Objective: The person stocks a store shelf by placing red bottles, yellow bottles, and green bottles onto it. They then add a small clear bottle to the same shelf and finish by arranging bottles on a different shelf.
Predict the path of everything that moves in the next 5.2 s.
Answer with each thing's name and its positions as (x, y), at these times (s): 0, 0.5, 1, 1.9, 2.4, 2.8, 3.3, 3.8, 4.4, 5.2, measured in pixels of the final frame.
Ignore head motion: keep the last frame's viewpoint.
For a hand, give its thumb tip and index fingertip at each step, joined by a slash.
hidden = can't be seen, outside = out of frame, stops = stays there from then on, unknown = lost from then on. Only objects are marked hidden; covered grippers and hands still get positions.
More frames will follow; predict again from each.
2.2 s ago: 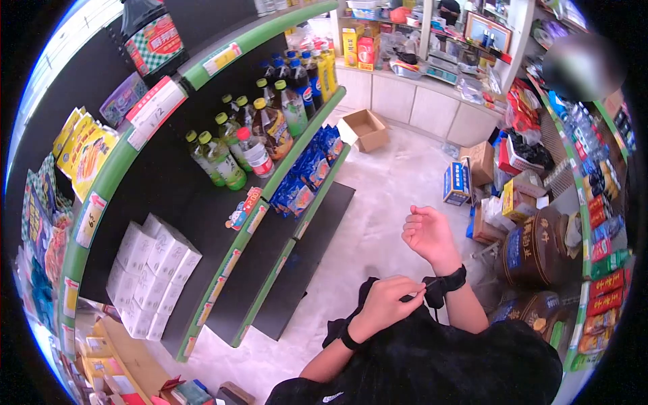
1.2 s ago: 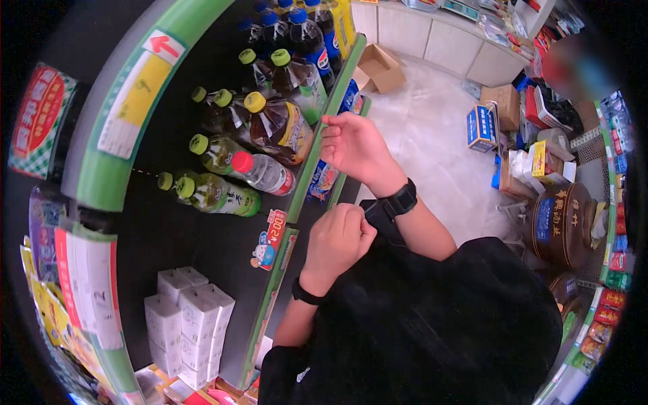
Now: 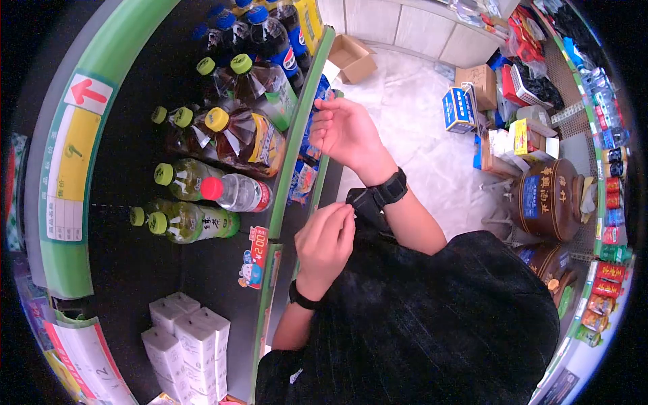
left hand: (349, 212)/(346, 207) (346, 216)/(340, 213) (364, 238)/(359, 236) (370, 236)/(364, 236) (338, 232)/(333, 234) (335, 229)/(332, 230) (336, 216)/(332, 207) (325, 231)/(321, 221) (344, 252)/(340, 248) (360, 259)/(357, 253)
right hand: (326, 102)/(320, 103) (318, 110)/(312, 113) (328, 130)/(322, 132) (341, 127)/(333, 128) (332, 120)/(326, 120) (318, 115)/(312, 116) (308, 108)/(304, 109) (303, 116)/(297, 117) (346, 128)/(339, 128) (368, 143)/(360, 139)

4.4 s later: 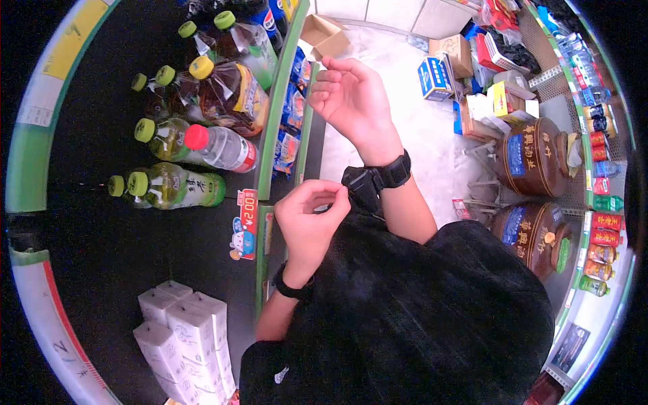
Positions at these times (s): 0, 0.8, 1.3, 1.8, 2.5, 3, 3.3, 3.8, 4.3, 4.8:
green tea bottle with green cap: (177, 186) (177, 186) (177, 186) (177, 186) (180, 190) (189, 260) (291, 312) (433, 323) (564, 324) (583, 323)
left hand: (344, 191)/(339, 187) (362, 197)/(358, 191) (349, 208)/(352, 202) (287, 248)/(286, 243) (204, 203)/(170, 203) (219, 256)/(179, 247) (324, 326)/(302, 305) (446, 348)/(461, 326) (563, 325)/(576, 318) (576, 310)/(585, 303)
right hand: (334, 61)/(328, 61) (358, 71)/(349, 69) (343, 71)/(335, 69) (291, 130)/(279, 133) (210, 220)/(192, 172) (232, 274)/(202, 237) (321, 320)/(314, 291) (432, 318)/(449, 296) (563, 322)/(576, 316) (581, 318)/(583, 320)

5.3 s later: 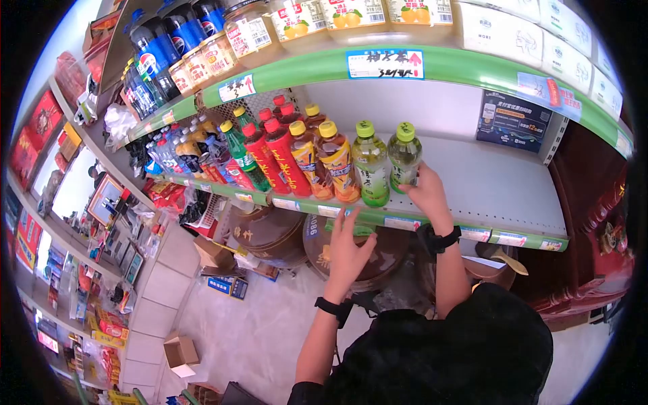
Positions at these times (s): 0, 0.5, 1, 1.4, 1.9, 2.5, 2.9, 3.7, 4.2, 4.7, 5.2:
green tea bottle with green cap: (404, 158) (404, 149) (387, 132) (387, 132) (387, 132) (401, 136) (408, 139) stops
green tea bottle with green cap: (371, 165) (371, 165) (371, 165) (371, 165) (379, 162) (387, 156) stops
iced tea bottle with yellow cap: (338, 163) (338, 163) (337, 160) (335, 156) (337, 148) (346, 135) (347, 129) (333, 126) (332, 123) (327, 125) (302, 99)
left hand: (372, 236)/(357, 208) (359, 215)/(346, 188) (354, 214)/(347, 188) (348, 212)/(342, 185) (353, 208)/(352, 182) (364, 189)/(364, 166) (366, 181)/(366, 161) (313, 197)/(306, 179) (318, 199)/(314, 184) (324, 206)/(321, 193) (366, 194)/(360, 171)
right hand: (401, 185)/(410, 165) (409, 183)/(420, 161) (338, 148)/(329, 119) (350, 184)/(364, 160) (365, 191)/(420, 158) (374, 182)/(425, 150) (384, 176)/(427, 152) (348, 165)/(368, 146) (344, 153)/(355, 142) (344, 152)/(349, 139) (387, 167)/(403, 161)

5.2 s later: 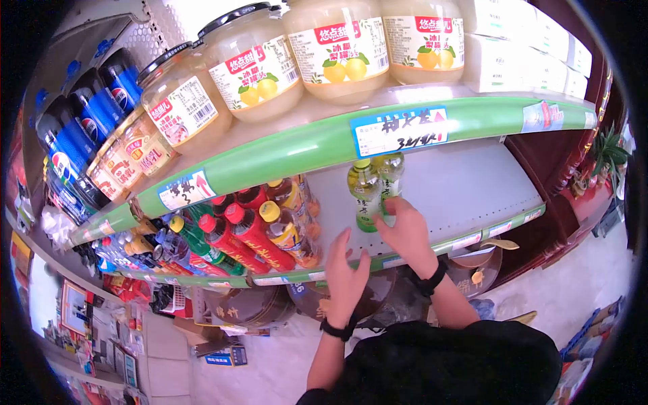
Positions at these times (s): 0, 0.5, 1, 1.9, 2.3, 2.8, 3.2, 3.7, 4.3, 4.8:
green tea bottle with green cap: (390, 177) (390, 177) (390, 177) (321, 185) (323, 194) (323, 194) (323, 194) (323, 194) hidden hidden
green tea bottle with green cap: (366, 195) (341, 209) (323, 229) stops
left hand: (364, 252)/(349, 230) (363, 255)/(335, 234) (356, 270)/(330, 254) (355, 277)/(340, 260) (372, 296)/(365, 286) (427, 313)/(415, 310) (399, 343)/(392, 342) outside outside unknown
right hand: (377, 217)/(388, 204) (353, 237)/(358, 222) (358, 243)/(357, 226) (336, 225)/(326, 199) (368, 201)/(356, 182) (391, 231)/(382, 225) (349, 290)/(338, 293) outside outside unknown

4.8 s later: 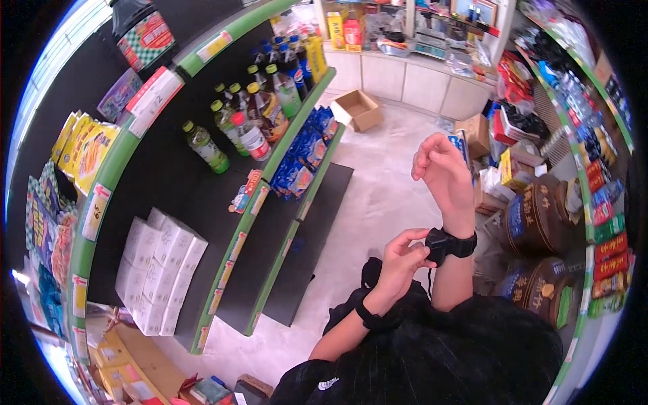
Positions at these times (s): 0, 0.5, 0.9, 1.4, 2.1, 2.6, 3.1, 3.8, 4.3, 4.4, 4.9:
left hand: (425, 249)/(427, 231) (354, 175)/(349, 158) (324, 139)/(318, 126) (313, 124)/(305, 114) (307, 123)/(298, 114) (310, 128)/(301, 118) (288, 141)/(284, 128) (266, 175)/(264, 161) (269, 175)/(268, 161) (270, 175)/(268, 159) (278, 154)/(274, 143)
right hand: (435, 153)/(426, 148) (332, 90)/(325, 89) (299, 71)/(292, 73) (284, 65)/(278, 67) (273, 70)/(267, 73) (278, 73)/(272, 75) (261, 77)/(256, 78) (238, 104)/(233, 104) (249, 99)/(245, 99) (250, 96)/(247, 96) (251, 88)/(246, 88)

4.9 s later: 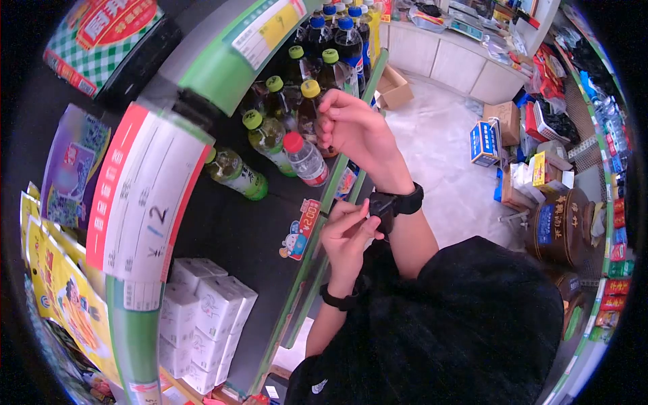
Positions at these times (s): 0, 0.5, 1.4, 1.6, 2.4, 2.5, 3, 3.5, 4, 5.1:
green tea bottle with green cap: (237, 174) (237, 174) (237, 174) (237, 174) (237, 174) (237, 174) (237, 174) (237, 174) (237, 174) (240, 189)
left hand: (375, 219)/(369, 201) (376, 182)/(375, 167) (367, 186)/(362, 169) (362, 186)/(356, 172) (361, 185)/(355, 174) (367, 187)/(359, 174) (364, 185)/(360, 178) (356, 181)/(350, 170) (358, 185)/(344, 177) (245, 188)/(219, 186)
right hand: (334, 110)/(324, 109) (342, 76)/(333, 76) (333, 81)/(324, 82) (327, 85)/(317, 87) (335, 76)/(326, 74) (335, 76)/(326, 75) (331, 81)/(322, 83) (332, 79)/(325, 79) (336, 80)/(329, 77) (262, 188)/(246, 166)

